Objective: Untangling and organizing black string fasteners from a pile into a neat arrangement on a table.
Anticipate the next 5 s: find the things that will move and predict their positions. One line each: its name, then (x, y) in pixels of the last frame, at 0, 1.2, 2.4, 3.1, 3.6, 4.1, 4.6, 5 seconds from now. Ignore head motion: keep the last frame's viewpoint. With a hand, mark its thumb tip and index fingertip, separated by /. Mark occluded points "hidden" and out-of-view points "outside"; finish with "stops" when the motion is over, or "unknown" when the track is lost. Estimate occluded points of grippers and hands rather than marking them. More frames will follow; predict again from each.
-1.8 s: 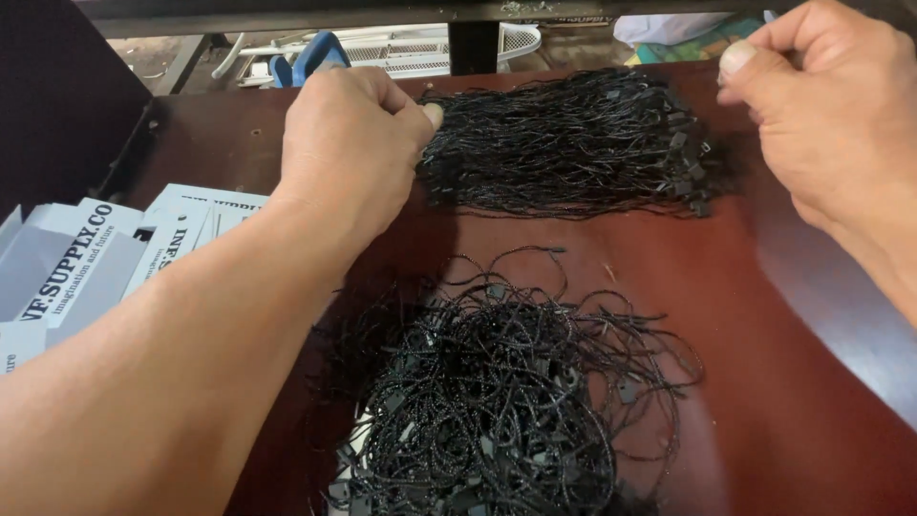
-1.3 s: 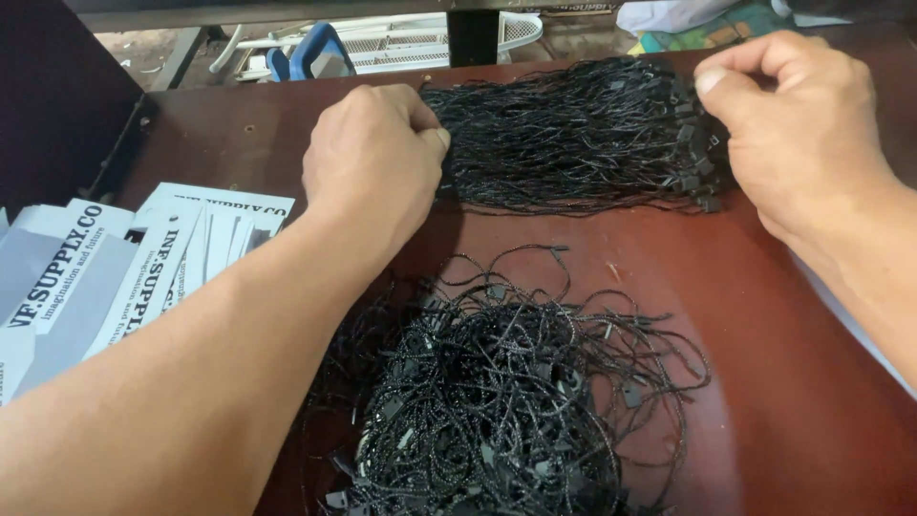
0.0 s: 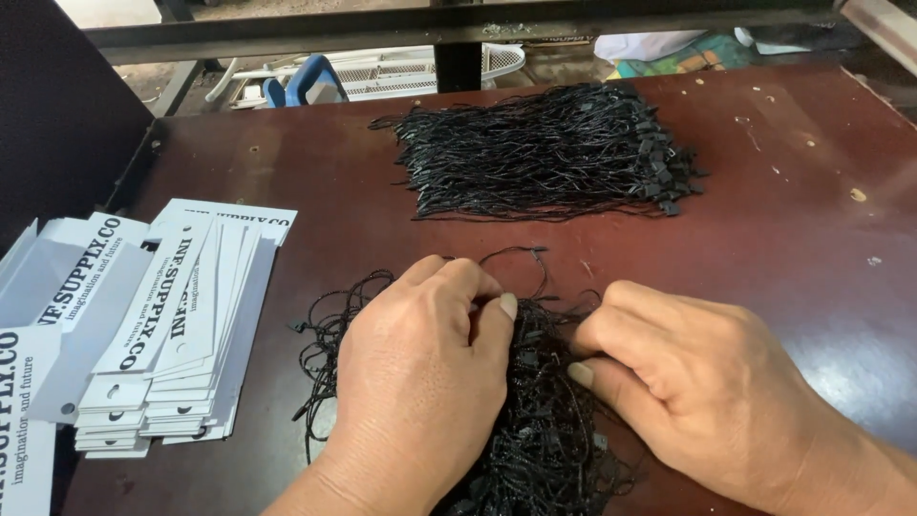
black string fastener: hidden (606, 285) (629, 272) (657, 160) (606, 109) (545, 136) hidden hidden
left hand: (500, 299)/(494, 321) (497, 284)/(499, 310) (487, 287)/(478, 332) (524, 267)/(534, 303) (444, 154)/(435, 199) (408, 162)/(419, 173) (466, 221)/(478, 215) (506, 282)/(509, 294)
right hand: (576, 356)/(591, 361) (660, 256)/(656, 248) (679, 232)/(671, 211) (819, 39)/(783, 45) (776, 35)/(777, 46) (663, 102)/(672, 106) (578, 321)/(563, 315) (601, 335)/(609, 339)

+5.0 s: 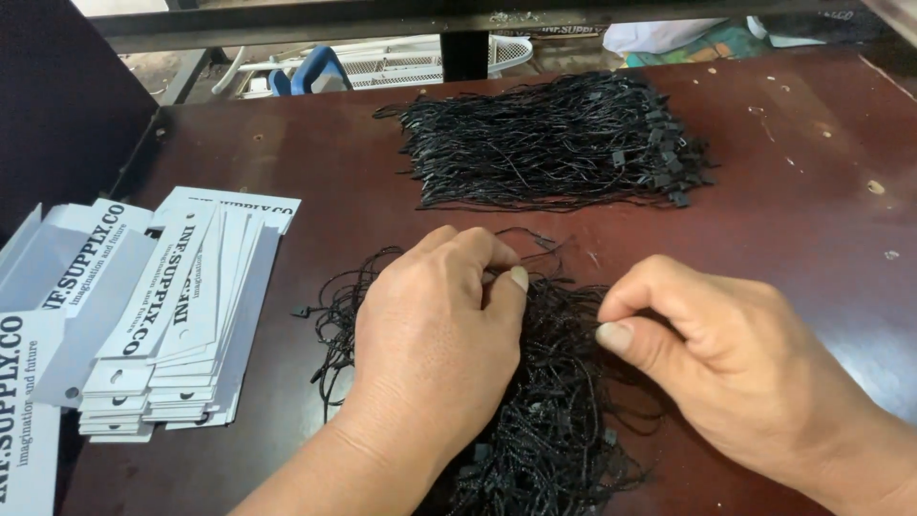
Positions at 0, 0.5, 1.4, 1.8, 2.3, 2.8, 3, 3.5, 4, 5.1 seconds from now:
black string fastener: hidden hidden hidden hidden hidden hidden (638, 322) (658, 286) hidden (731, 163)
left hand: (511, 273)/(513, 285) (507, 274)/(513, 288) (508, 275)/(515, 289) (508, 275)/(515, 289) (506, 275)/(515, 288) (513, 265)/(518, 279) (534, 257)/(533, 272) (716, 302)/(699, 249) (510, 291)/(504, 295) (524, 254)/(522, 318)
right hand: (607, 329)/(615, 332) (593, 334)/(593, 336) (702, 323)/(679, 310) (661, 326)/(643, 288) (622, 359)/(611, 333) (623, 361)/(650, 367) (670, 310)/(666, 317) (702, 256)/(682, 238) (594, 364)/(590, 339) unknown

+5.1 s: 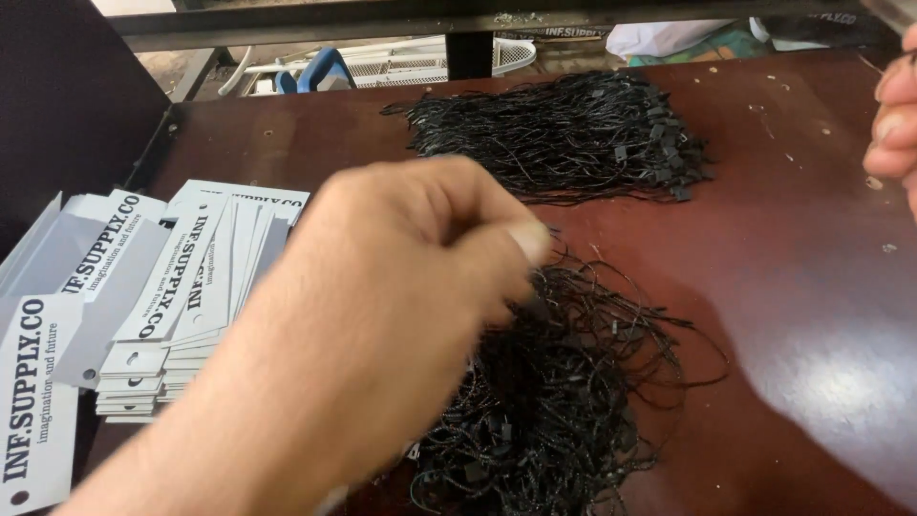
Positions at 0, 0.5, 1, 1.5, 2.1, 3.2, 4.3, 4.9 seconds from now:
black string fastener: (724, 140) (575, 98) (563, 116) hidden hidden hidden hidden hidden
black string fastener: hidden hidden hidden hidden hidden (631, 233) (604, 67) (553, 113)
left hand: (528, 233)/(526, 292) (437, 119)/(426, 138) (436, 130)/(434, 144) (420, 134)/(426, 134) (498, 264)/(488, 283) (617, 277)/(604, 315) (445, 101)/(419, 151) (430, 132)/(433, 150)

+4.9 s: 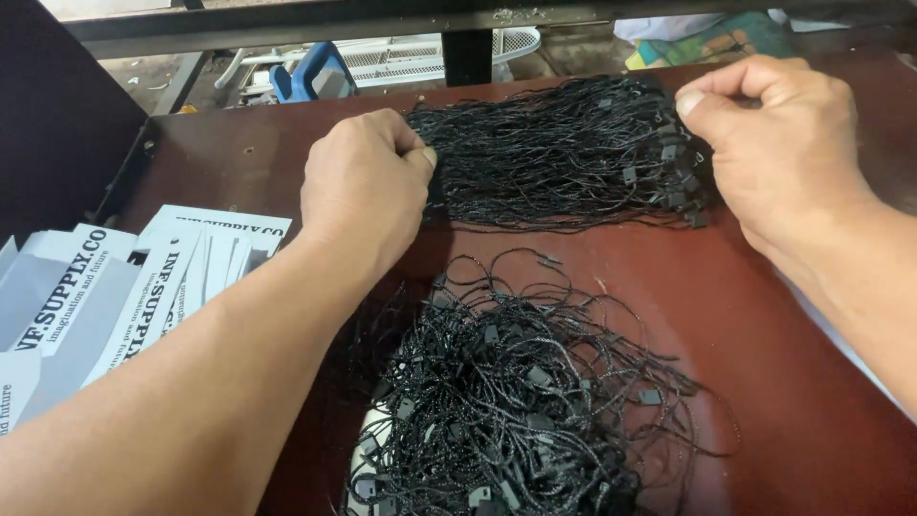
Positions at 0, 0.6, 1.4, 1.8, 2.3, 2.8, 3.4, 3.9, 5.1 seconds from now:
black string fastener: hidden hidden (615, 328) (636, 319) (689, 302) (744, 187) (645, 174) (577, 105) hidden
left hand: (420, 153)/(423, 172) (486, 261)/(497, 275) (513, 288)/(507, 289) (639, 345)/(621, 384) (720, 369)/(678, 262) (589, 369)/(587, 417) (452, 242)/(457, 288) (427, 129)/(416, 159) (487, 294)/(492, 312)
right hand: (690, 103)/(685, 98) (612, 317)/(585, 293) (651, 312)/(642, 298) (654, 285)/(667, 259) (692, 266)/(683, 221) outside (829, 96)/(842, 81) (726, 70)/(738, 69) (608, 329)/(617, 338)

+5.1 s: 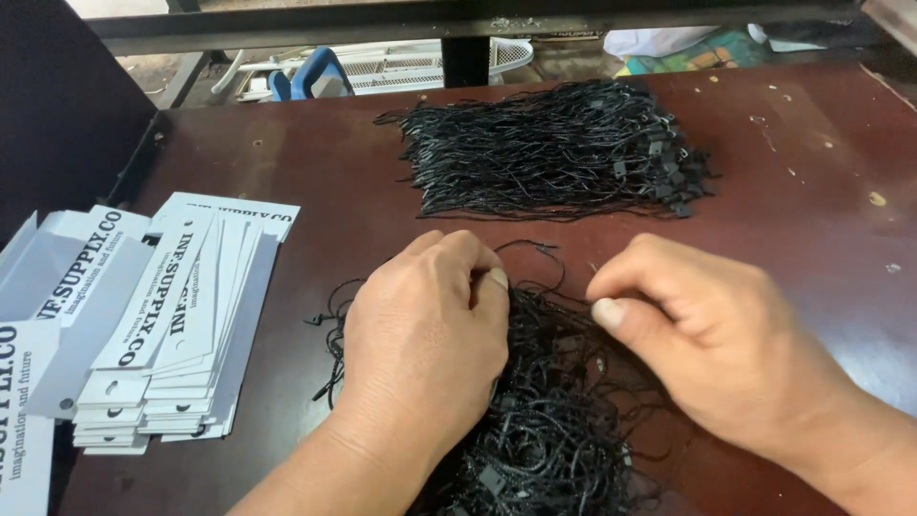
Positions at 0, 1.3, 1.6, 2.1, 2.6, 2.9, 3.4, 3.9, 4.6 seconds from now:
black string fastener: hidden (656, 211) (660, 168) (568, 103) (554, 131) hidden hidden hidden hidden
black string fastener: hidden hidden hidden hidden hidden hidden hidden (596, 322) (552, 289)
left hand: (488, 277)/(492, 296) (635, 268)/(627, 335) (508, 253)/(521, 299) (426, 118)/(408, 149) (430, 145)/(427, 161) (411, 139)/(418, 146) (489, 319)/(494, 314) (522, 286)/(526, 289) (581, 265)/(559, 239)
right hand: (601, 309)/(609, 319) (753, 127)/(752, 87) (822, 79)/(810, 58) (715, 78)/(702, 76) (679, 113)/(669, 116) (708, 109)/(692, 93) (555, 342)/(546, 339) (613, 313)/(603, 290) (581, 283)/(583, 287)

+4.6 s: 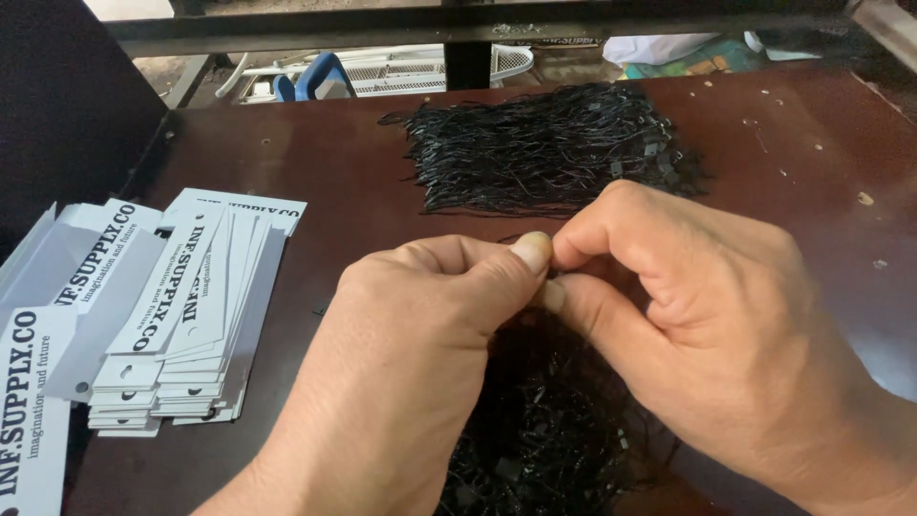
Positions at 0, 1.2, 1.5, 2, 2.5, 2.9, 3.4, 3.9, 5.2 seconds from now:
black string fastener: (552, 275) (679, 201) (647, 235) (631, 291) (612, 231) (609, 224) (570, 169) (544, 114) hidden
left hand: (579, 248)/(558, 227) (449, 271)/(467, 218) (598, 290)/(610, 333) (618, 264)/(621, 316) (461, 164)/(456, 219) (431, 200)/(432, 232) (417, 177)/(433, 170) (419, 137)/(430, 127) (487, 331)/(482, 321)
right hand: (579, 271)/(581, 274) (755, 146)/(727, 129) (711, 171)/(687, 161) (607, 323)/(580, 244) (755, 253)/(721, 278) (832, 213)/(780, 206) (724, 160)/(719, 131) (660, 96)/(650, 77) (597, 321)/(599, 334)

